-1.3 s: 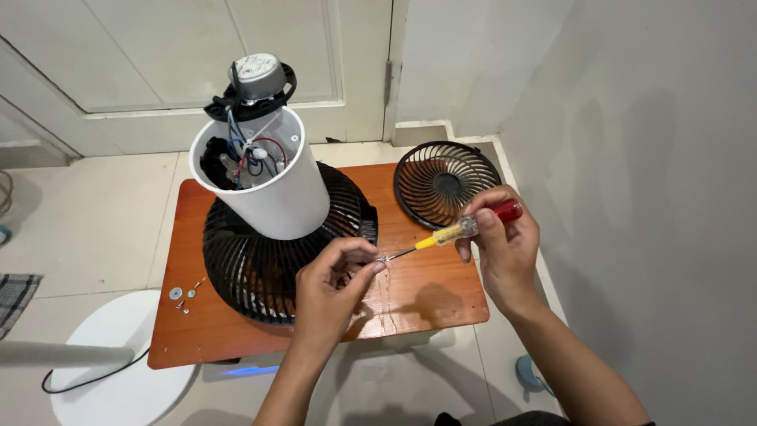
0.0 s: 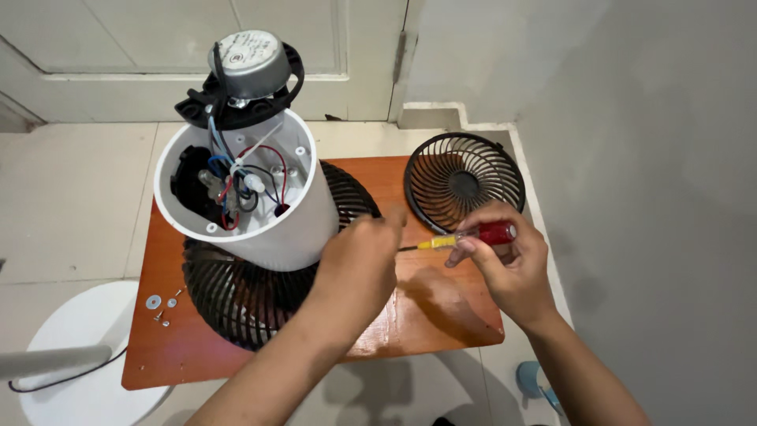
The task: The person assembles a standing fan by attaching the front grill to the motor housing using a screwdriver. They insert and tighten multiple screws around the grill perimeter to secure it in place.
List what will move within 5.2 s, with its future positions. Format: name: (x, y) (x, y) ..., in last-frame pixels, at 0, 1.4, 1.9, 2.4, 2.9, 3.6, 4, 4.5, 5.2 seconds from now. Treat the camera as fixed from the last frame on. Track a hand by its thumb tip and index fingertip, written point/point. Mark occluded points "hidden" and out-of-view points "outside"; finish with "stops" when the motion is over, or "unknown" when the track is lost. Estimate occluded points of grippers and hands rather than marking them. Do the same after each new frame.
screwdriver with red and yellow handle: (464, 238) (427, 238) (425, 232) (420, 234) (413, 233) stops
left hand: (379, 252)/(398, 223) (390, 258)/(394, 226) (389, 254)/(395, 224) (343, 325)/(359, 269) (347, 322)/(362, 271) (347, 325)/(358, 273) (347, 325)/(359, 274) (363, 305)/(366, 266) (359, 302)/(365, 267)
right hand: (465, 239)/(468, 228) (401, 249)/(410, 235) (403, 243)/(410, 233) (397, 245)/(406, 233) (397, 246)/(405, 225) (400, 242)/(407, 224) (398, 245)/(406, 226) (392, 250)/(402, 229) (392, 249)/(402, 227)

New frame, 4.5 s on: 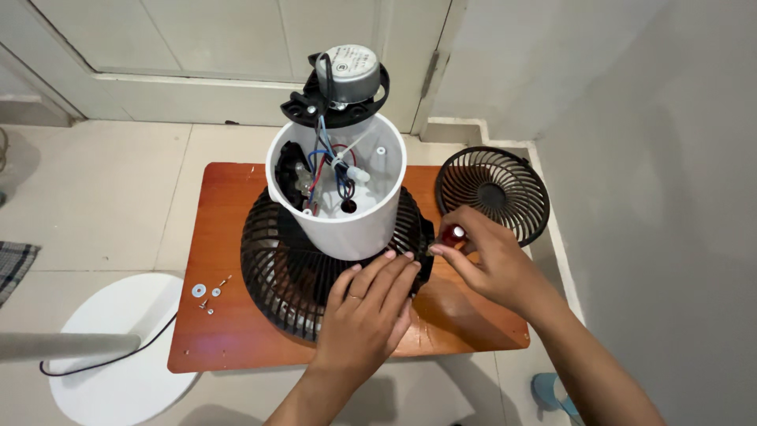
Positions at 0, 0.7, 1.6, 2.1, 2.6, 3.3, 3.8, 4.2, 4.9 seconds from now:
left hand: (405, 301)/(411, 263) (401, 298)/(412, 263) (472, 252)/(466, 227) (451, 237)/(454, 211) (464, 252)/(460, 215) (445, 245)/(463, 213) (457, 254)/(457, 224) (435, 257)/(472, 215) (450, 253)/(472, 220)
right hand: (434, 249)/(444, 231) (434, 249)/(444, 229) (437, 258)/(433, 241) (440, 253)/(438, 241) (441, 252)/(433, 229) (439, 255)/(435, 232) (433, 259)/(431, 236) (438, 260)/(432, 240) (434, 265)/(432, 248)

